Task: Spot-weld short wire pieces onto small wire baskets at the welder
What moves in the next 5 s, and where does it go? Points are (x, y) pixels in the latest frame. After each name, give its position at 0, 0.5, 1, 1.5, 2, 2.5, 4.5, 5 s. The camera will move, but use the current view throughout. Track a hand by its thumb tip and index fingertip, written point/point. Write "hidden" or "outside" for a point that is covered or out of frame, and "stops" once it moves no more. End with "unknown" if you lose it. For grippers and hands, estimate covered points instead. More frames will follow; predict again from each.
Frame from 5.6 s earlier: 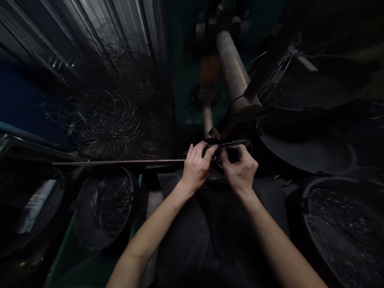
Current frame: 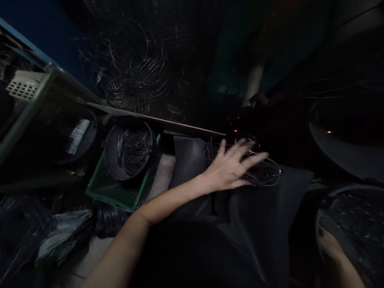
round wire basket: (246, 164) (239, 164) (237, 148) (234, 139) (236, 133) (242, 127) (235, 163) (236, 162)
left hand: (243, 173)/(262, 158) (214, 163)/(232, 141) (217, 151)/(238, 136) (222, 140)/(237, 132) (224, 137)/(238, 129) (228, 133)/(242, 122) (217, 161)/(225, 137) (215, 163)/(222, 141)

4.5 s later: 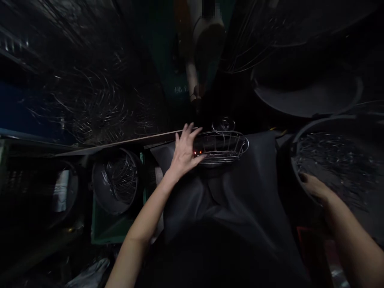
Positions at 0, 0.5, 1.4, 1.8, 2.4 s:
round wire basket: (218, 149) (218, 148) (211, 130) (207, 119) (206, 114)
left hand: (204, 154)/(200, 131) (203, 157)/(199, 136) (203, 139)/(203, 123) (202, 130)/(201, 114) (204, 122)/(202, 106)

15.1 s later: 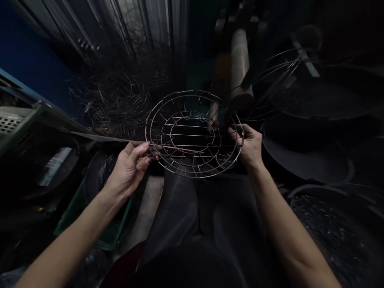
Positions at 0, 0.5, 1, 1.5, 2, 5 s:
round wire basket: (194, 134) (199, 134) (198, 131) (198, 130) (196, 130) (205, 197)
left hand: (150, 146)/(148, 146) (156, 142)/(153, 146) (157, 140)/(152, 142) (155, 138)/(150, 142) (153, 135)/(148, 138) (189, 208)/(191, 197)
right hand: (228, 129)/(229, 130) (233, 126)/(239, 128) (233, 127)/(241, 129) (232, 128)/(242, 131) (231, 129)/(241, 132) (210, 164)/(216, 171)

